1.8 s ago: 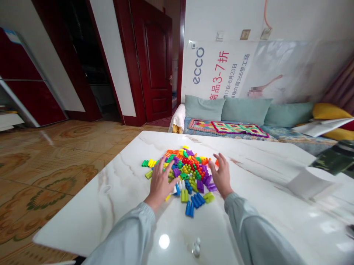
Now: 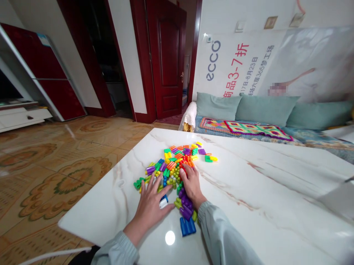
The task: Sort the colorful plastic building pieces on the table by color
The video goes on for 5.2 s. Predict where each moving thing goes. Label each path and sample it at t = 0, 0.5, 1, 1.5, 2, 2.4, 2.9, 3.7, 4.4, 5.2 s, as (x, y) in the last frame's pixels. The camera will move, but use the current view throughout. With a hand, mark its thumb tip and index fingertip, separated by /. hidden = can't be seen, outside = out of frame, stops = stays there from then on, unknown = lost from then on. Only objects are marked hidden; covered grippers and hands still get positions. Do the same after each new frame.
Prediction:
pile of colorful plastic building pieces: (175, 177) (170, 174) (168, 176) (162, 173) (160, 174) (161, 171) (163, 169) (165, 166) (167, 167) (166, 170)
left hand: (170, 202)/(172, 186) (194, 229)/(197, 208) (183, 215)/(192, 209) (172, 204)/(183, 191) (167, 231)/(164, 200) (165, 218)/(163, 191) (166, 194)/(154, 175) (141, 169)/(128, 162) (143, 161)/(141, 158) (149, 159)/(147, 153)
right hand: (180, 169)/(179, 165) (211, 150)/(213, 147) (186, 143)/(184, 145) (177, 150)/(175, 149) (176, 193)/(188, 168) (172, 189)/(190, 171) (175, 185)/(190, 170) (173, 193)/(188, 169) (191, 176)/(198, 167) (167, 143)/(170, 141)

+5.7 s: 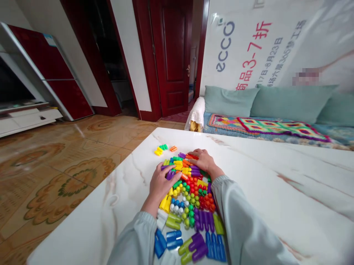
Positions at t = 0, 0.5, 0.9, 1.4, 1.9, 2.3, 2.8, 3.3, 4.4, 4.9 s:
pile of colorful plastic building pieces: (187, 196) (216, 211) (225, 224) (221, 209) (224, 215) (214, 197) (213, 197) (226, 228) (212, 204) (211, 205)
left hand: (179, 173)/(175, 166) (210, 179)/(208, 173) (221, 206)/(216, 181) (222, 251)/(212, 201) (213, 202)/(211, 179) (169, 148)/(164, 145) (204, 151)/(205, 154) (228, 206)/(226, 184) (193, 214)/(190, 192) outside/(198, 206)
right hand: (188, 159)/(189, 154) (222, 167)/(220, 165) (232, 193)/(227, 186) (232, 198)/(235, 175) (234, 195)/(226, 180) (246, 172)/(248, 164) (225, 160)/(218, 159) (244, 196)/(224, 186) (261, 194)/(255, 184) (234, 188)/(227, 178)

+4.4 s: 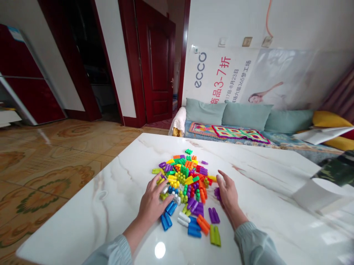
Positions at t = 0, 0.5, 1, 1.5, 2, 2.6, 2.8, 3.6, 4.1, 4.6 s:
pile of colorful plastic building pieces: (185, 187) (184, 188) (183, 185) (186, 189) (184, 192) (185, 196) stops
purple building piece: hidden hidden hidden hidden (220, 216) (220, 216) (220, 216) (210, 212) (212, 212) (213, 210)
lime green building piece: (215, 236) (215, 236) (215, 236) (215, 236) (215, 236) (215, 236) (215, 236) (214, 248) (213, 253) (213, 253)
left hand: (171, 195)/(169, 180) (178, 230)/(175, 189) (175, 234)/(174, 191) (173, 211)/(170, 185) (169, 156)/(168, 153) (185, 163)/(183, 158) (169, 216)/(167, 184) (184, 236)/(184, 226) (181, 228)/(183, 231) (191, 264)/(198, 244)
right hand: (216, 176)/(215, 171) (200, 174)/(197, 169) (185, 154)/(186, 150) (187, 161)/(188, 160) (210, 178)/(207, 170) (212, 183)/(209, 172) (224, 254)/(227, 206) (202, 234)/(207, 204) (214, 220)/(212, 202) (225, 218)/(203, 205)

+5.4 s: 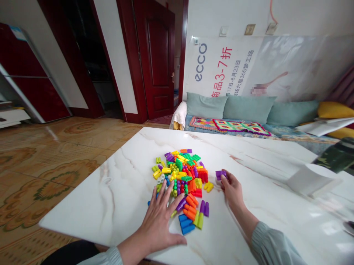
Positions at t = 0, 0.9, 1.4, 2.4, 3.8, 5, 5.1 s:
purple building piece: (221, 174) (218, 174) (219, 174) (216, 167) stops
left hand: (184, 242)/(183, 193) (185, 230)/(184, 193) (183, 226)/(184, 194) stops
right hand: (221, 173)/(221, 170) (223, 177)/(218, 172) (224, 176)/(219, 171) (218, 168)/(215, 163) (223, 177)/(223, 177) (218, 173)/(219, 170) (209, 176)/(209, 175)

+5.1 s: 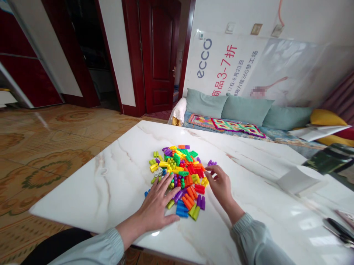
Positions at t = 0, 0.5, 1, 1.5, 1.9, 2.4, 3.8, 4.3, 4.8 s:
purple building piece: hidden hidden hidden (171, 198) (179, 201) (185, 200) (171, 196) (169, 190) (183, 199)
left hand: (177, 217)/(181, 188) (176, 216)/(175, 193) (176, 216)/(175, 194) (179, 216)/(175, 189) (177, 201)/(176, 190) (180, 211)/(178, 204) (171, 199)/(171, 190) (168, 194)/(172, 185) (177, 195)/(180, 193)
right hand: (207, 172)/(206, 171) (182, 181)/(182, 173) (183, 176)/(180, 175) (176, 180)/(175, 181) (178, 193)/(178, 196) (191, 199)/(191, 196) (205, 196)/(208, 193) (190, 212)/(191, 195) (188, 210)/(184, 191)

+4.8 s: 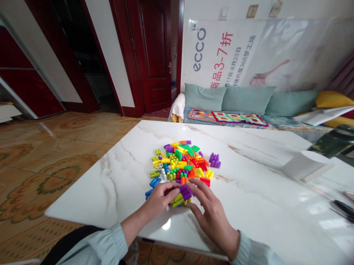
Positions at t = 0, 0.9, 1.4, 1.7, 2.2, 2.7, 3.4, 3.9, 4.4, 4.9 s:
purple building piece: (186, 192) (224, 170) (214, 171) (217, 169) stops
lime green building piece: (178, 200) (172, 184) (181, 201) (182, 200) (182, 200) (181, 196) (193, 195) (201, 190) (198, 195) (195, 198)
left hand: (181, 189)/(183, 187) (174, 187)/(172, 187) (185, 204)/(180, 202) (184, 203)/(180, 200) (185, 203)/(181, 200) (184, 200)/(182, 196) (188, 209)/(184, 202) (186, 207)/(195, 202) (186, 203)/(191, 196) (185, 196)/(189, 193)
right hand: (192, 202)/(187, 184) (224, 173)/(222, 170) (216, 173)/(216, 170) (220, 171)/(219, 168) (219, 169)/(218, 167) (213, 172)/(213, 170) (195, 199)/(195, 198) (202, 194)/(201, 191) (201, 198)/(197, 193) (199, 202)/(194, 196)

